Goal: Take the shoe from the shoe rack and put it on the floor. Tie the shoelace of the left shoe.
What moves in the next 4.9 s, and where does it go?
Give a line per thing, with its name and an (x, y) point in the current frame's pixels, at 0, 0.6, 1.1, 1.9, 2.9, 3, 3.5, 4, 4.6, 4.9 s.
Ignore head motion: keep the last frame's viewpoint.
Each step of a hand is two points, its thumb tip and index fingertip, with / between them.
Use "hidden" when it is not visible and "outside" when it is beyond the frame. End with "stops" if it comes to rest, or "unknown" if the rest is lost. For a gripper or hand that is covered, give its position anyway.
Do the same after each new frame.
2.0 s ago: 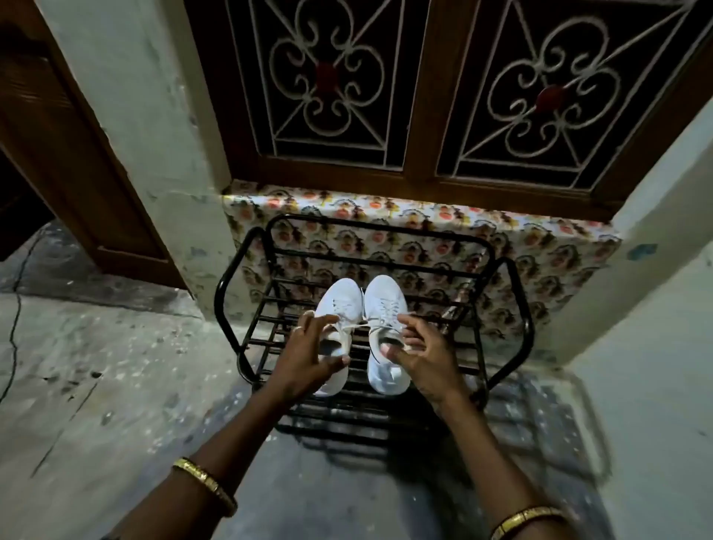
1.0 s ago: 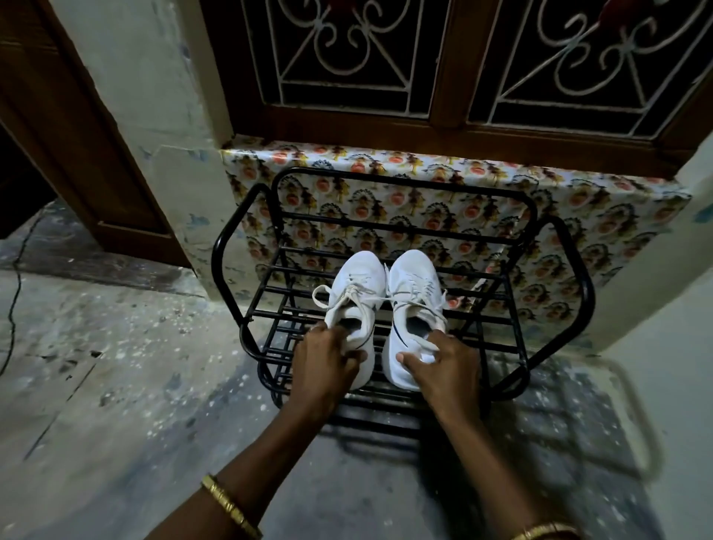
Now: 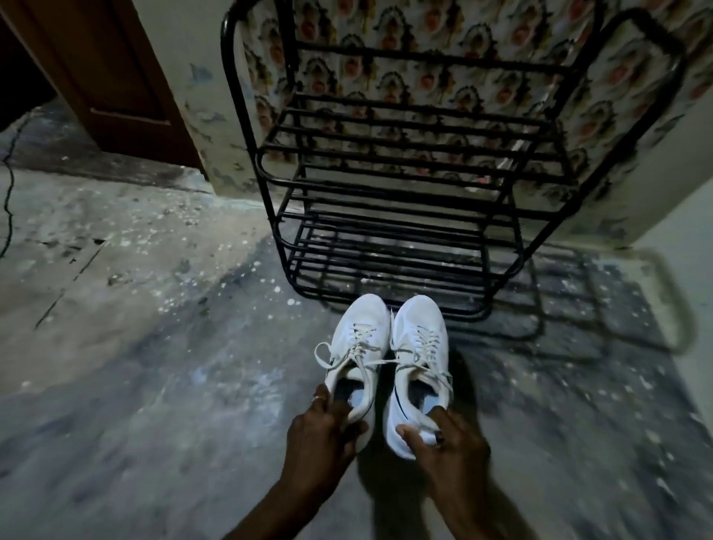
white sneaker: (356, 367) (357, 370) (358, 380) (356, 381) (332, 388) (331, 389) (332, 394) (331, 400) (333, 394) (333, 394)
white sneaker: (419, 372) (409, 374) (408, 383) (408, 384) (402, 389) stops
left hand: (364, 438)/(354, 417) (362, 409)/(353, 393) (366, 417)/(354, 405) (358, 385)/(333, 353) (328, 387)/(320, 375) (330, 386)/(324, 373) (327, 374)/(324, 380) (358, 367)/(361, 368) (338, 367)/(345, 361) (339, 359)/(351, 354)
right hand: (395, 441)/(418, 421) (395, 424)/(409, 406) (394, 443)/(409, 424) (391, 425)/(410, 414) (335, 388)/(340, 370) (332, 394)/(337, 373) (352, 387)/(362, 390) (349, 326)/(341, 330) (340, 375)/(334, 344) (352, 371)/(345, 364)

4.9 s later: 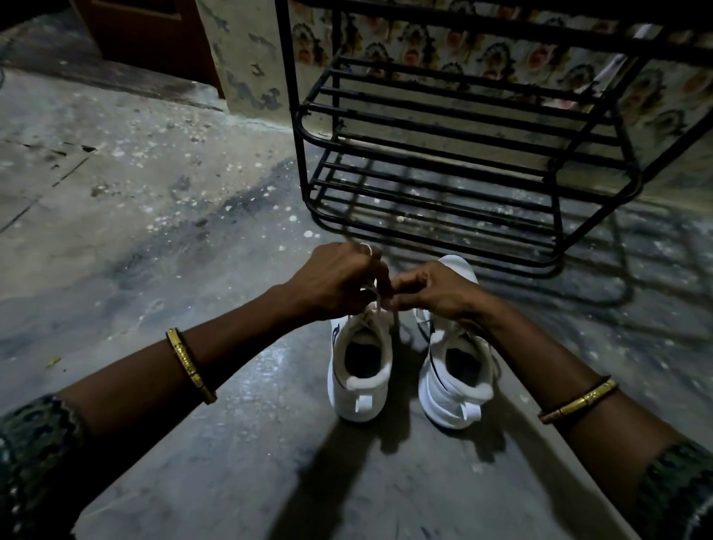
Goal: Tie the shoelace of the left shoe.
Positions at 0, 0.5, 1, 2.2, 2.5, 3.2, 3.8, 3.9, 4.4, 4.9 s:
left hand: (373, 290)/(389, 285) (368, 294)/(365, 291) (370, 282)/(369, 300) (336, 311)/(338, 307) (336, 322)/(322, 324) (347, 297)/(361, 299) (365, 307)/(364, 289) (368, 309)/(374, 277) (369, 302)/(362, 295) (350, 305)/(361, 304)
right hand: (390, 307)/(380, 299) (383, 303)/(380, 303) (374, 303)/(369, 287) (390, 321)/(391, 325) (393, 326)/(398, 331) (396, 283)/(390, 284) (374, 300)/(376, 289) (376, 300)/(368, 290) (380, 299)/(376, 293) (379, 310)/(376, 300)

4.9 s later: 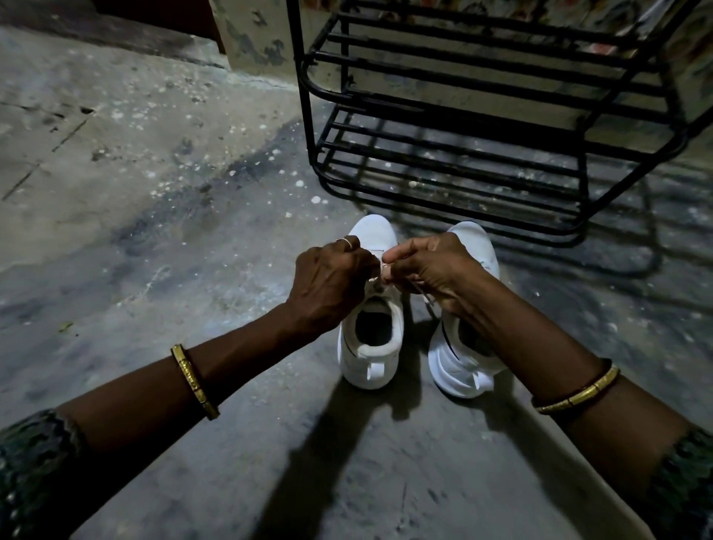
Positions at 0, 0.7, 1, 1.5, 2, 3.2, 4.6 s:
left hand: (359, 272)/(371, 271) (371, 275)/(369, 287) (363, 281)/(380, 279) (368, 281)/(372, 281) (343, 273)/(353, 261) (357, 271)/(354, 278) (373, 285)/(373, 276)
right hand: (389, 277)/(386, 267) (397, 278)/(398, 258) (389, 255)/(398, 234) (394, 288)/(408, 303) (410, 301)/(421, 314) (406, 333)/(410, 328) (368, 306)/(374, 325)

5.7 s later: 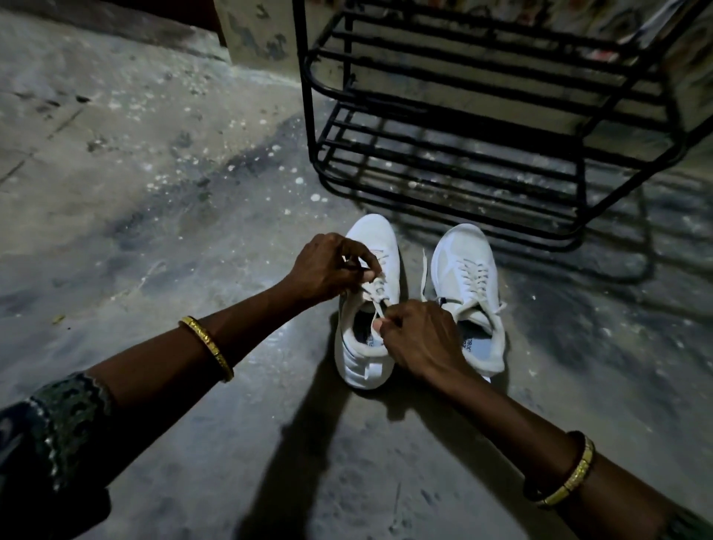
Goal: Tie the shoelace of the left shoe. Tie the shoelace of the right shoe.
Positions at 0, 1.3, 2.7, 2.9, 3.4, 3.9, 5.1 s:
white sneaker: (467, 305) (470, 315) (477, 317) (476, 316) (477, 316) (476, 315) (471, 314)
left hand: (378, 277)/(379, 271) (348, 306)/(350, 252) (484, 308)/(529, 291) (487, 295)/(491, 282) (478, 278)/(486, 266) (490, 276)/(479, 277) (454, 309)/(435, 311)
right hand: (378, 312)/(389, 335) (482, 325)/(489, 304) (520, 251)/(523, 268) (508, 247)/(526, 247) (498, 300)/(493, 287) (505, 265)/(500, 262) (486, 325)/(497, 316)

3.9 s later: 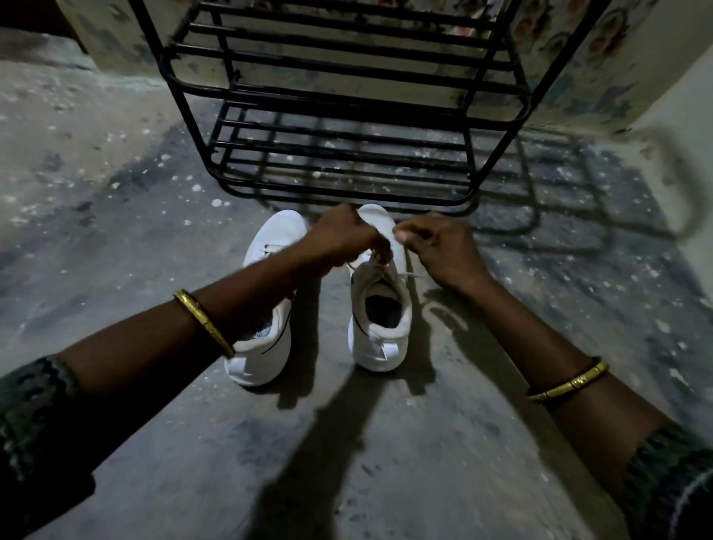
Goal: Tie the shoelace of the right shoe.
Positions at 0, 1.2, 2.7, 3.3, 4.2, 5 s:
left hand: (385, 249)/(377, 251) (360, 287)/(343, 293) (387, 244)/(393, 257) (374, 253)/(386, 239) (378, 254)/(386, 252) (383, 260)/(383, 266)
right hand: (397, 235)/(394, 234) (393, 296)/(402, 285) (395, 243)/(391, 247) (389, 263)/(379, 249) (398, 268)/(401, 245) (393, 262)/(396, 277)

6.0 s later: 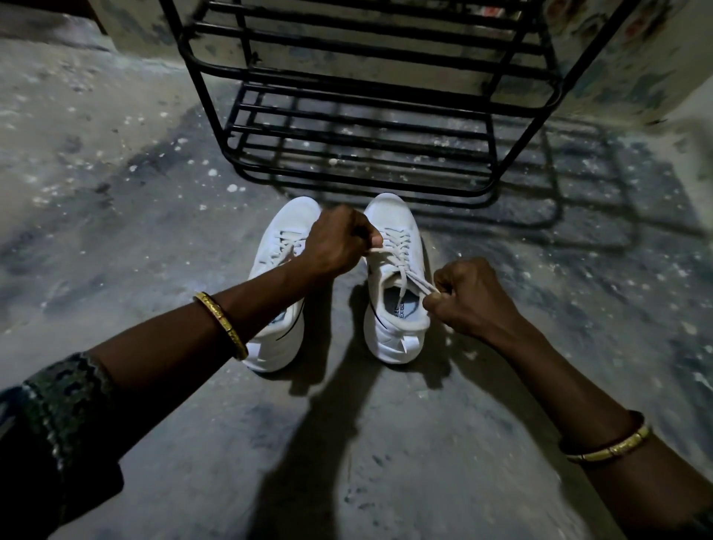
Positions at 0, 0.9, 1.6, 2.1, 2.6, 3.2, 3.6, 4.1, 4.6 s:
left hand: (377, 238)/(375, 241) (388, 228)/(380, 242) (395, 235)/(383, 249) (386, 231)/(381, 240) (385, 235)/(379, 239) (412, 277)/(380, 302) (406, 295)/(399, 302) (401, 242)/(382, 264) (404, 273)/(392, 284)
right hand: (433, 300)/(456, 308) (421, 301)/(437, 302) (398, 269)/(416, 266) (413, 313)/(416, 309) (404, 293)/(411, 292) (418, 287)/(409, 300) (415, 283)/(409, 297) (415, 284)/(414, 287) (410, 280)/(410, 284)

